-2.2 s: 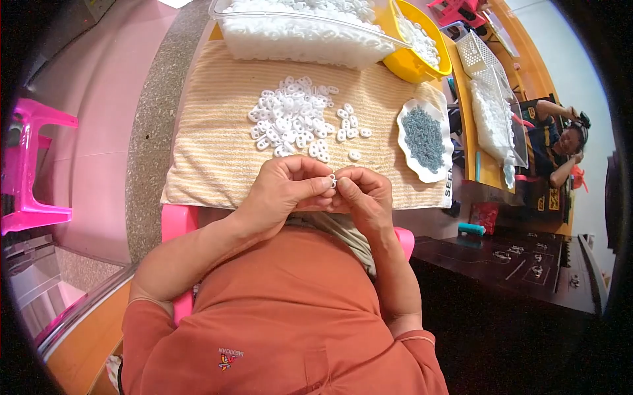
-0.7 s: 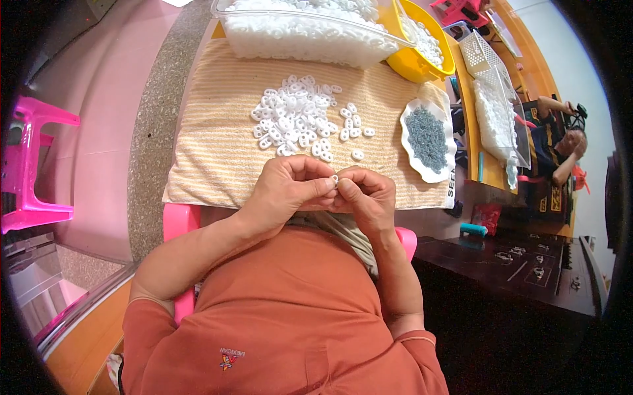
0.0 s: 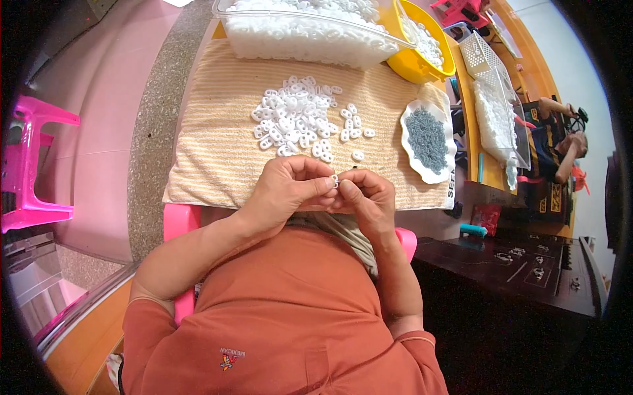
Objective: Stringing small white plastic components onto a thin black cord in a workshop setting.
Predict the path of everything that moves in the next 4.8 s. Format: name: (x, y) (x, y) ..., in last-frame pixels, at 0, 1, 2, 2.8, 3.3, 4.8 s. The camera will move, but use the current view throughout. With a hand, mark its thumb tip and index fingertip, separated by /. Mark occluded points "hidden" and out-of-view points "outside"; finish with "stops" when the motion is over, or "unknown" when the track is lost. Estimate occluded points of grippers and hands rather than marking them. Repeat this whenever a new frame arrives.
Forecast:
white oval two-hole plastic shell: (357, 155) (357, 155) (357, 155) (351, 155) (347, 155) (345, 171)
left hand: (329, 180)/(330, 174) (328, 180)/(331, 176) (322, 168)/(323, 165) unknown
right hand: (344, 182)/(336, 181) (346, 185)/(340, 181) (362, 157)/(366, 155) (357, 159)/(355, 154) (349, 160)/(350, 151) (342, 181)/(340, 161)

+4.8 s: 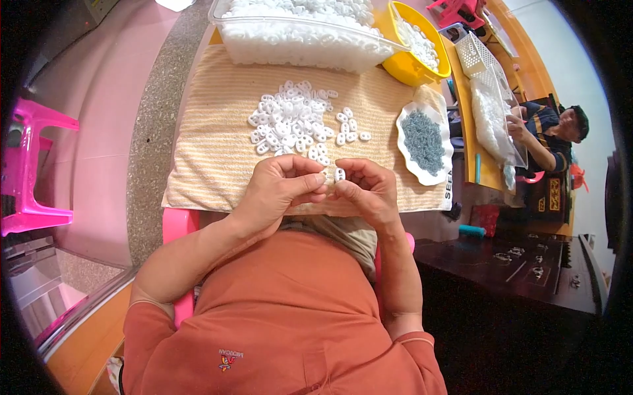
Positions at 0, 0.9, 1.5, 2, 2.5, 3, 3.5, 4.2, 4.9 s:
small white plastic insert: (325, 176) (328, 179) (328, 182) (328, 181) (327, 183) (327, 187) (329, 189) (335, 194) (338, 209)
white oval two-hole plastic shell: (340, 175) (338, 177) (334, 180) (334, 180) (333, 181) (333, 183) (335, 182) (341, 189) (342, 209)
left hand: (319, 176)/(319, 171) (320, 177)/(321, 174) (321, 179)/(323, 176) (322, 179)/(324, 177) (321, 181)/(322, 177) (320, 183)/(322, 180) (320, 185)/(322, 183) (330, 191)/(326, 189) (333, 208)/(322, 206)
right hand: (339, 184)/(336, 165) (338, 187)/(334, 167) (335, 190)/(331, 170) (333, 192)/(330, 171) (333, 193)/(330, 173) (332, 196)/(330, 176) (334, 200)/(333, 178) (339, 207)/(337, 183) (334, 223)/(333, 197)

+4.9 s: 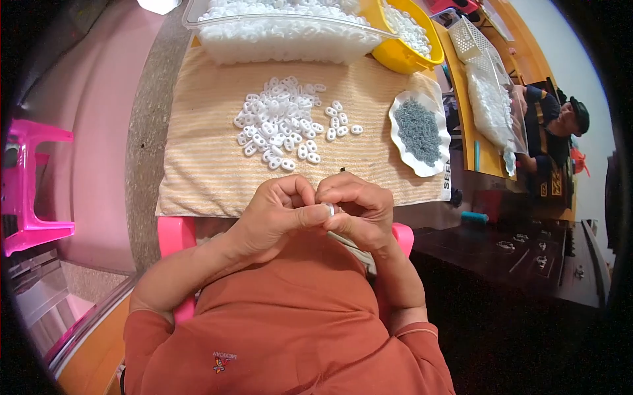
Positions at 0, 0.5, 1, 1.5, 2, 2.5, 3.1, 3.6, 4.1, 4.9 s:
small white plastic insert: (328, 209) (325, 192) hidden hidden hidden hidden hidden hidden hidden hidden
white oval two-hole plastic shell: (331, 210) (330, 192) (429, 105) hidden hidden hidden hidden hidden hidden hidden
left hand: (323, 209)/(312, 207) (316, 193)/(307, 194) (311, 180)/(306, 184) (309, 176)/(302, 180) (310, 176)/(303, 180) (310, 174)/(302, 180) (311, 177)/(303, 182) (313, 178)/(303, 182) (312, 175)/(302, 182) (306, 169)/(309, 171)
right hand: (325, 224)/(323, 197) (325, 206)/(327, 183) (421, 109)/(429, 95) (391, 97)/(392, 89) (350, 137)/(351, 128) (323, 135)/(324, 125) (335, 125)/(333, 117) (324, 105)/(326, 101) (336, 118)/(336, 114) (317, 180)/(320, 171)

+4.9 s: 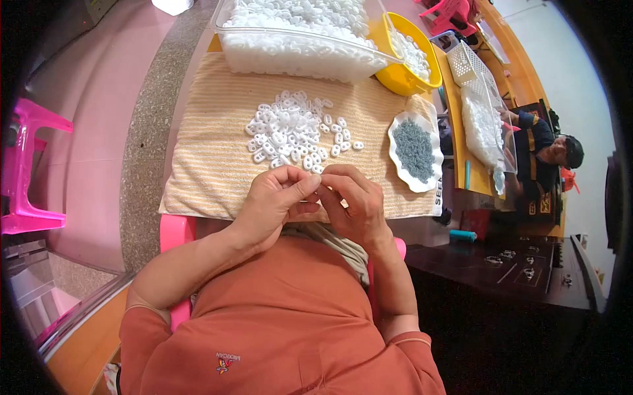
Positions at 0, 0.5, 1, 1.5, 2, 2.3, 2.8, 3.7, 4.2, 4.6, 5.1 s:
small white plastic insert: hidden (323, 186) (322, 190) (324, 196) (323, 193) (328, 205) (327, 202) (324, 195) stops
left hand: (312, 177)/(314, 180) (315, 187)/(315, 181) (316, 193)/(321, 183) (320, 199)/(322, 191) (317, 195)/(322, 187) (321, 199)/(324, 193) (322, 201)/(324, 198) (321, 199)/(324, 192) (318, 195)/(319, 185) stops
right hand: (322, 189)/(325, 181) (371, 179)/(375, 168) (381, 181)/(375, 171) (372, 181)/(371, 176) (377, 185)/(374, 177) (333, 196)/(335, 193) (331, 195)/(335, 193) (334, 195)/(331, 193) stops

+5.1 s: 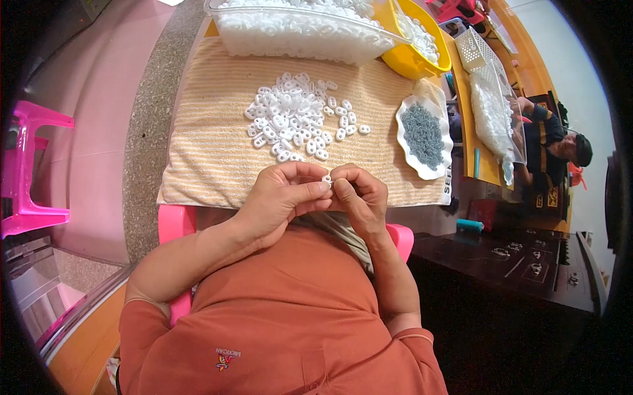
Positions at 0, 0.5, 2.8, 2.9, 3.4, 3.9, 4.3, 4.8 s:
right hand: (338, 181)/(333, 182) (337, 182)/(333, 186) (336, 181)/(329, 179) (336, 182)/(330, 178) (338, 185)/(333, 174) (342, 148)/(338, 135) (331, 143)/(333, 135) (336, 147)/(338, 138)

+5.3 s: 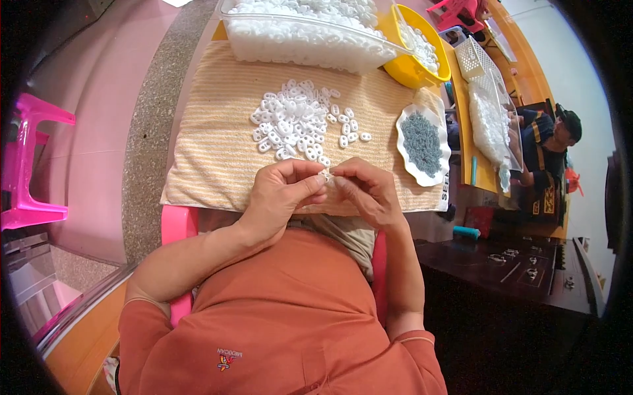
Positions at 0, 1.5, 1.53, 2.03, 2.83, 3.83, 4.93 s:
small white plastic insert: (325, 175) (325, 177) (325, 177) (325, 176) (327, 179) (328, 183) (334, 189)
white oval two-hole plastic shell: hidden (332, 176) (333, 176) (337, 174) (335, 177) (335, 182) (340, 189)
left hand: (319, 178)/(322, 172) (319, 178)/(322, 171) (319, 178)/(322, 171) (318, 178)/(321, 171) (321, 181)/(324, 174) (323, 184)/(326, 179) (331, 189)/(323, 189)
right hand: (340, 179)/(337, 173) (333, 185)/(329, 167) (334, 184)/(330, 167) (340, 183)/(334, 165) (339, 186)/(333, 167) (338, 190)/(330, 171) (343, 200)/(335, 178)

